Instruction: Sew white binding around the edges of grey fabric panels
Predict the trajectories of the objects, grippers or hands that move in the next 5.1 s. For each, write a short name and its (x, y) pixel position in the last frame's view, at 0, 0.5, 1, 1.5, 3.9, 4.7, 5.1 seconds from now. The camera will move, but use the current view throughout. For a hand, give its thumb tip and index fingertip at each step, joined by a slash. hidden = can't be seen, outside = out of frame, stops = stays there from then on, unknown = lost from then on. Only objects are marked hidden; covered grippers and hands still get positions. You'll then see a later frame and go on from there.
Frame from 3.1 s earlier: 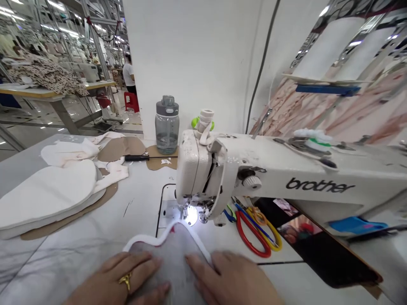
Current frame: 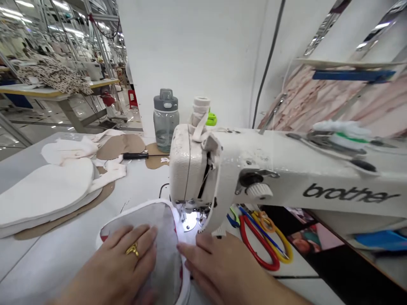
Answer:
grey fabric panel with white edge: (145, 256) (156, 222) (156, 218) (155, 214) (144, 236) (146, 214) (143, 209)
left hand: (155, 283)/(159, 252) (160, 230)/(177, 217) (165, 223)/(176, 214) (162, 224)/(177, 219) unknown
right hand: (189, 257)/(181, 247) (192, 249)/(186, 237) (190, 251)/(184, 235) (199, 227)/(189, 233) (191, 245)/(182, 232) (189, 249)/(182, 232) (190, 247)/(183, 228)

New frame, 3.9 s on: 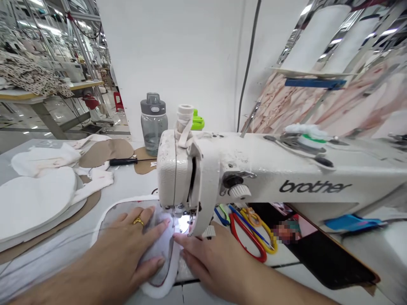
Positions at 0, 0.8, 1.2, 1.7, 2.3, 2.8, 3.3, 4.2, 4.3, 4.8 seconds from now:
grey fabric panel with white edge: (135, 246) (137, 222) (133, 218) (130, 224) (128, 252) (137, 257) (151, 265) (149, 258) (148, 254) (147, 245)
right hand: (184, 249)/(175, 237) (183, 254)/(175, 237) (183, 252)/(176, 233) (184, 246)/(180, 235) (182, 246)/(178, 234) (178, 263)/(174, 248) (184, 251)/(181, 246) (190, 239)/(193, 246) (189, 241)/(193, 246) (190, 239)/(191, 242)

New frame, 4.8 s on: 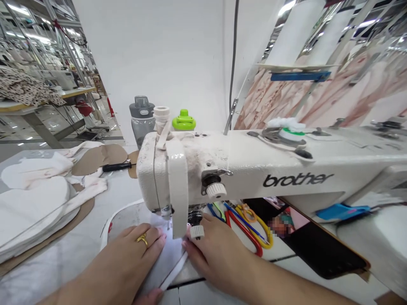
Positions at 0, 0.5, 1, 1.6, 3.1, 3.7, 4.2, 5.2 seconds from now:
grey fabric panel with white edge: (141, 250) (142, 244) (139, 236) (138, 222) (132, 220) (122, 237) (124, 246) (129, 235)
left hand: (154, 278)/(168, 243) (155, 270)/(170, 234) (134, 260)/(163, 232) (134, 240)/(162, 235) (157, 252)/(165, 225) (150, 247)/(162, 232) (149, 246)/(164, 232) (155, 237)/(164, 228)
right hand: (185, 240)/(187, 243) (184, 242)/(186, 243) (184, 248)/(189, 251) (181, 252)/(180, 250) (176, 250)/(174, 236) (178, 253)/(171, 239) (178, 250)/(174, 243) (178, 249)/(174, 238)

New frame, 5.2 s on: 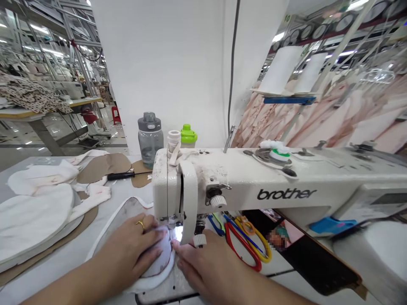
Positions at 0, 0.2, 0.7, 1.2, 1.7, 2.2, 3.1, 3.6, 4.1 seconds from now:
grey fabric panel with white edge: (132, 244) (132, 239) (131, 233) (127, 246) (125, 253) (128, 265) (136, 268) (137, 265) outside
left hand: (157, 247)/(166, 239) (155, 254)/(169, 252) (157, 241)/(167, 236) (153, 249)/(166, 242) (152, 255)/(168, 245) (156, 252)/(165, 237) (158, 256)/(162, 235) (155, 251)/(161, 230) outside/(132, 301)
right hand: (180, 260)/(175, 249) (178, 268)/(174, 258) (178, 255)/(179, 253) (179, 261)/(174, 253) (180, 260)/(178, 255) (180, 260)/(180, 258) (185, 250)/(183, 247) (180, 266)/(177, 260) outside

